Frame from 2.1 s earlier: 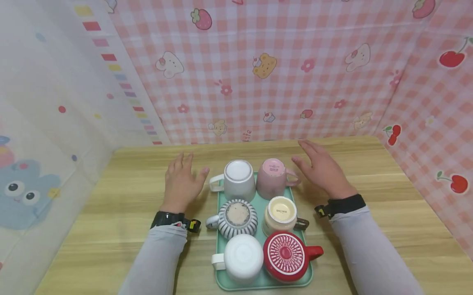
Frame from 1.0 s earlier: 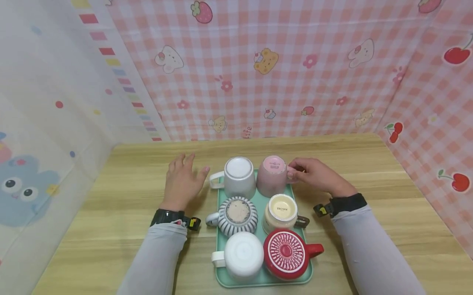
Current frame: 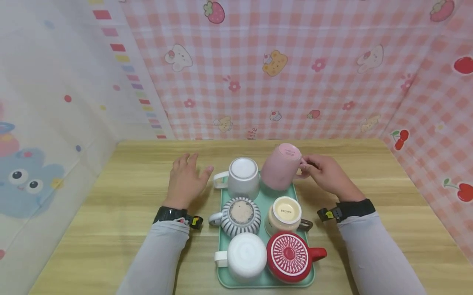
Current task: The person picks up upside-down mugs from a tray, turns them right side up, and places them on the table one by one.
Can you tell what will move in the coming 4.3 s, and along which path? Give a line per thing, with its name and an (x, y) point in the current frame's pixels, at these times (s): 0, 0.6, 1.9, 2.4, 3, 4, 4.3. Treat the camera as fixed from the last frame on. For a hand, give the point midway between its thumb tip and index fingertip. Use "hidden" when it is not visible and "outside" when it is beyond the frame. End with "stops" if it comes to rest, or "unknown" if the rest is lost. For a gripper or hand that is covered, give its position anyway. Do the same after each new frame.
pink mug: (282, 167) (273, 146) (268, 120) (267, 123) stops
right hand: (294, 165) (290, 151) (274, 141) (270, 145) (266, 147) (261, 149) (258, 152)

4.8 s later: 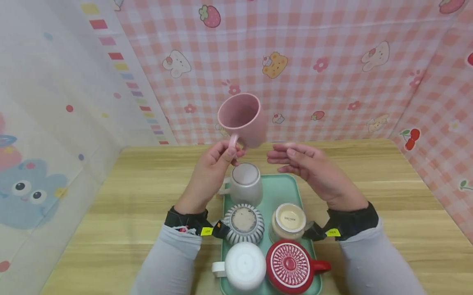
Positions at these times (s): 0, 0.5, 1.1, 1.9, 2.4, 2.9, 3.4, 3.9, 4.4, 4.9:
pink mug: (242, 120) (212, 127) (201, 141) (201, 145) stops
left hand: (238, 150) (214, 148) (203, 156) (202, 160) (200, 158) (198, 156) (198, 148) (225, 171) (232, 179) (230, 183)
right hand: (274, 151) (294, 160) (288, 171) (288, 172) unknown

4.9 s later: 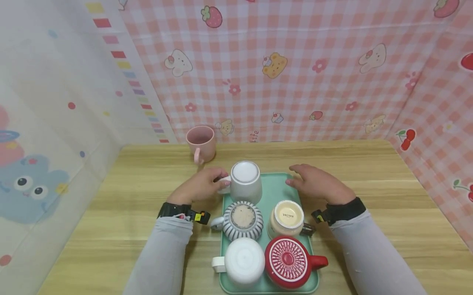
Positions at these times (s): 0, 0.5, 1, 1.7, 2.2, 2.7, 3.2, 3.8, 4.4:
tall white ribbed mug: (246, 182) (248, 182) (245, 179) (249, 161) (255, 143) (255, 143) (258, 142) (266, 139) (263, 136)
left hand: (229, 181) (232, 182) (230, 177) (229, 166) (233, 152) (234, 154) (237, 154) (252, 158) (260, 165)

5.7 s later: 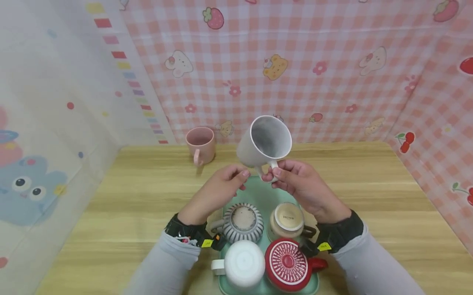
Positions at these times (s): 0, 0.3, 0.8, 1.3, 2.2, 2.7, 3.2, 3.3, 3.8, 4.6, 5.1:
tall white ribbed mug: (264, 142) (259, 136) (243, 130) (236, 140) (229, 142) stops
left hand: (247, 174) (230, 176) (225, 184) (223, 186) stops
right hand: (268, 171) (262, 160) (243, 143) (234, 148) (225, 154) (226, 155) (234, 157) (238, 157) (271, 159) (296, 204) (297, 221)

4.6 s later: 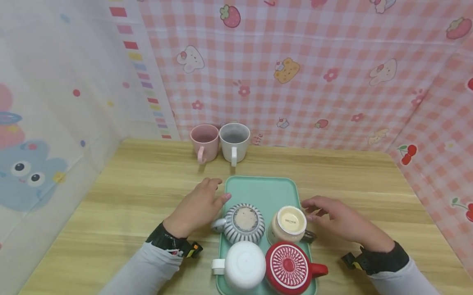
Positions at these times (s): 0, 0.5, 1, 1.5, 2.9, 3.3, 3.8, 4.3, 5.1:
cream patterned mug with brown handle: (288, 225) (288, 225) (288, 225) (286, 222) (288, 205) (288, 181) (288, 149) (284, 132) (284, 135)
left hand: (225, 186) (225, 186) (225, 188) (225, 188) (226, 189) (226, 190) (227, 190) (227, 191) (248, 178)
right hand: (299, 208) (300, 225) (303, 236) (300, 227) (300, 206) (302, 190) (299, 169) (291, 151) (287, 156)

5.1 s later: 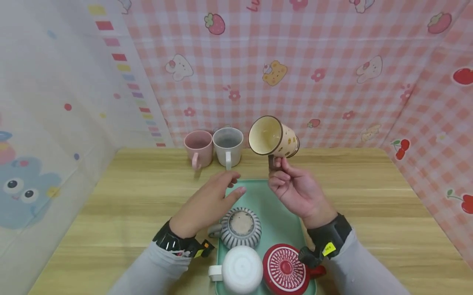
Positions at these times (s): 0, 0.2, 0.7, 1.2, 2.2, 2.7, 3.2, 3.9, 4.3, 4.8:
cream patterned mug with brown handle: (273, 137) (271, 139) (268, 145) (272, 146) (254, 147) (257, 140) (257, 142) (256, 149) stops
left hand: (242, 181) (255, 171) (261, 166) (262, 169) (257, 171) (260, 159) (262, 156) (260, 159) stops
right hand: (278, 157) (275, 159) (270, 165) (263, 168) (266, 172) (288, 180) (289, 190) (288, 195) stops

